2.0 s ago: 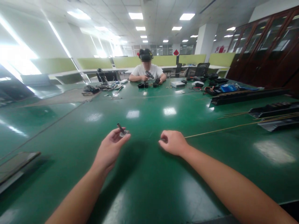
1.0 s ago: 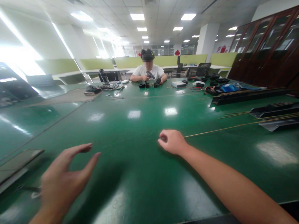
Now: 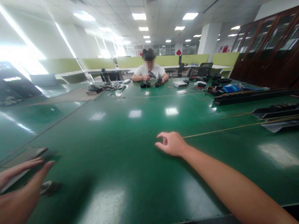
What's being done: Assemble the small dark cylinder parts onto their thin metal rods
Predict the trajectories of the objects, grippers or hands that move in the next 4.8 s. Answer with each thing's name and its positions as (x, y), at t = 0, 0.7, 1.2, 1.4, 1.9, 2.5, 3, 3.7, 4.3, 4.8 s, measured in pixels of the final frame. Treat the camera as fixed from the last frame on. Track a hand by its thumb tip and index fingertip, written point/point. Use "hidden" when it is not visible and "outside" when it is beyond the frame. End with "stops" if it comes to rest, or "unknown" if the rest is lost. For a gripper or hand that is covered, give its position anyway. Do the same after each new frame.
small dark cylinder part with silver collar and shaft: (47, 188) (47, 188) (88, 159) (133, 138) (151, 139) (149, 139) (146, 133) (148, 139) stops
right hand: (157, 144)/(157, 140) (157, 145)/(157, 140) (156, 146)/(156, 141) (156, 147)/(156, 142) (154, 147)/(153, 132) (154, 149)/(153, 138) (154, 150)/(153, 139) (154, 149)/(154, 136) (154, 148)/(154, 137) (163, 132)/(157, 136)

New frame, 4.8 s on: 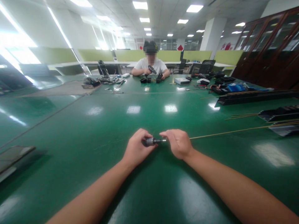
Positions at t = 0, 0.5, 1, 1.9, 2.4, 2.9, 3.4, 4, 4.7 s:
small dark cylinder part with silver collar and shaft: (151, 142) (152, 141) (152, 143) (152, 143) (151, 142) (150, 141) (148, 140) (147, 139) (143, 132)
left hand: (155, 143)/(151, 140) (155, 143)/(151, 140) (155, 144)/(153, 142) (156, 144)/(152, 141) (154, 143)/(151, 141) (152, 142)/(150, 140) (150, 141)/(149, 139) (149, 141)/(147, 138) (148, 135)/(145, 131)
right hand: (167, 133)/(160, 137) (159, 143)/(158, 137) (159, 146)/(156, 143) (159, 146)/(157, 143) (158, 145)/(158, 143) (159, 144)/(159, 142) (160, 142)/(160, 141) (161, 140)/(161, 140) (168, 130)/(168, 134)

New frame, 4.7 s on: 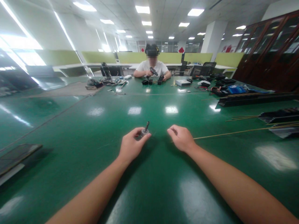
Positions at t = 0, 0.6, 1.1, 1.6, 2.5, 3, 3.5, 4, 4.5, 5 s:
small dark cylinder part with silver collar and shaft: (145, 132) (107, 148) (80, 166) (23, 203) (23, 203) (89, 170) (127, 151) (150, 140) (154, 148) (157, 149)
left hand: (150, 134)/(147, 131) (115, 151)/(110, 147) unknown
right hand: (169, 130)/(169, 134) (171, 131)/(172, 135) (169, 132)/(171, 135) (164, 139)/(167, 140) (166, 135)/(168, 141) (169, 131)/(169, 140) (176, 132)/(173, 140) (178, 120)/(175, 131) (173, 149)/(164, 140) (167, 153)/(161, 147)

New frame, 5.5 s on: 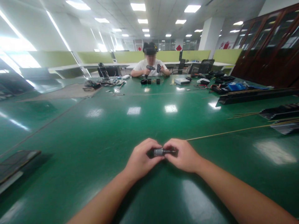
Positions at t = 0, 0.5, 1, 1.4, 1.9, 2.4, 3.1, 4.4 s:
small dark cylinder part with silver collar and shaft: (160, 152) (160, 152) (159, 152) (159, 152) (158, 151) (157, 149) (156, 149) (154, 147)
left hand: (163, 156)/(161, 150) (163, 156)/(161, 151) (162, 156)/(160, 150) (162, 156)/(160, 150) (161, 155)/(159, 150) (159, 153)/(157, 148) (159, 152)/(156, 147) (157, 151)/(154, 145)
right hand: (168, 155)/(164, 152) (168, 156)/(165, 153) (169, 156)/(165, 154) (169, 155)/(166, 154) (167, 154)/(166, 153) (168, 153)/(167, 151) (169, 152)/(168, 150) (170, 149)/(170, 148)

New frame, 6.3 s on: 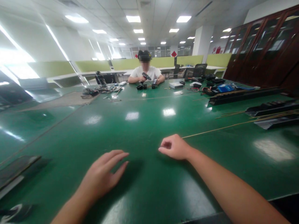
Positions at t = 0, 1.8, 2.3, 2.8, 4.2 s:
small dark cylinder part with silver collar and shaft: (15, 213) (15, 213) hidden hidden (155, 146)
right hand: (160, 150)/(162, 151) (166, 146)/(171, 158) (166, 146)/(171, 159) (166, 147)/(170, 158) (164, 154)/(163, 158)

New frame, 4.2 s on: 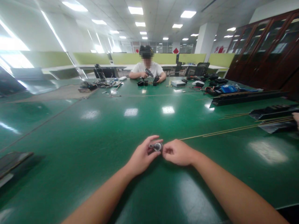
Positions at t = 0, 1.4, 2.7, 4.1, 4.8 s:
left hand: (160, 152)/(160, 138) (160, 154)/(159, 139) (157, 150)/(157, 141) (160, 154)/(158, 148) (159, 155)/(158, 149)
right hand: (166, 155)/(165, 159) (166, 158)/(166, 160) (166, 149)/(163, 142) (164, 154)/(161, 151) (164, 153)/(161, 152)

